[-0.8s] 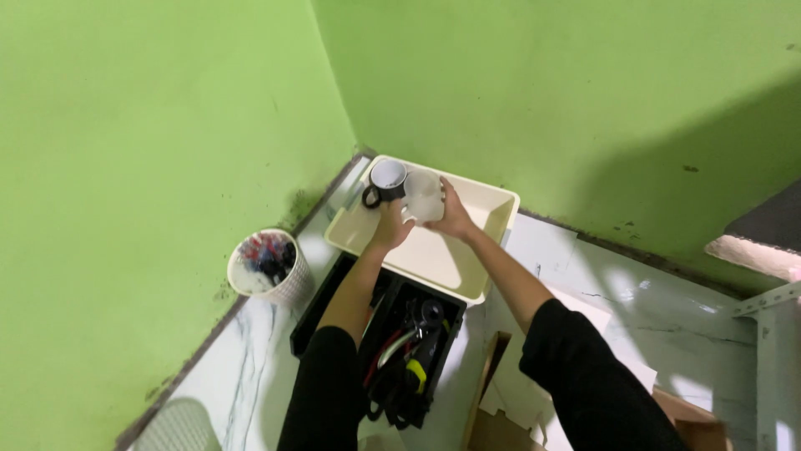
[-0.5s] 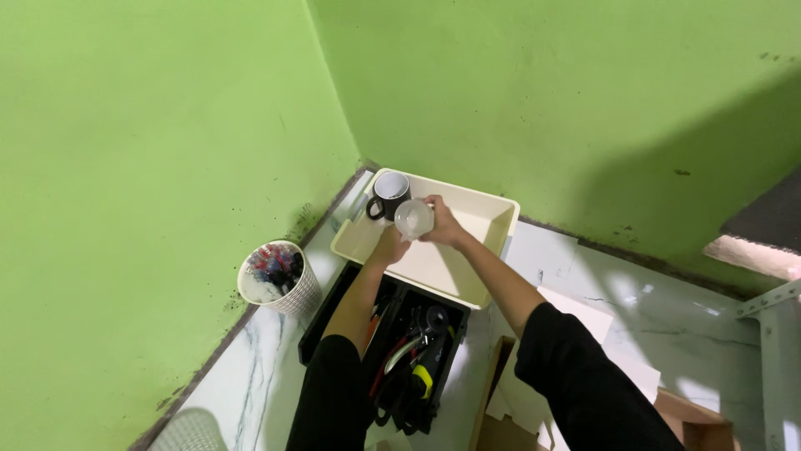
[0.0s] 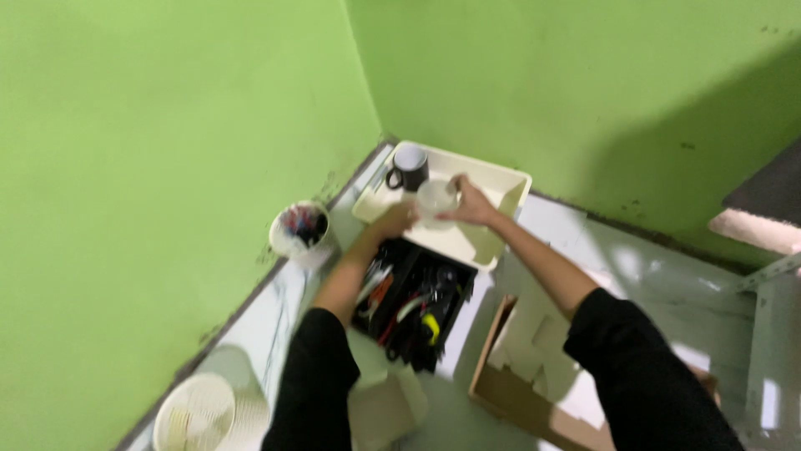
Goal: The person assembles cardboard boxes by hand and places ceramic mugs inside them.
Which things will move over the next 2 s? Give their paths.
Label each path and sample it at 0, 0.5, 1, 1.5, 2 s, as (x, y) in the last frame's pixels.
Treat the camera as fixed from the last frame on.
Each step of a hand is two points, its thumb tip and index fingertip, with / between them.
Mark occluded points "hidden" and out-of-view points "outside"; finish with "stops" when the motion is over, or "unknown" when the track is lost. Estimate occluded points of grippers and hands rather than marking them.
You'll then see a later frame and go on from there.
frosted translucent mug: (434, 200) (418, 306) (368, 410) (360, 387) (353, 402)
small white cardboard box: (386, 407) (386, 407) (386, 407) (345, 399) (353, 389)
left hand: (418, 217)/(417, 213) (392, 288)/(400, 275) (324, 375)/(331, 364) (348, 433)/(319, 393) (364, 441)/(328, 395)
right hand: (438, 220)/(452, 183) (435, 337)/(402, 269) (379, 441)/(367, 369) (355, 406)/(376, 350) (345, 432)/(355, 371)

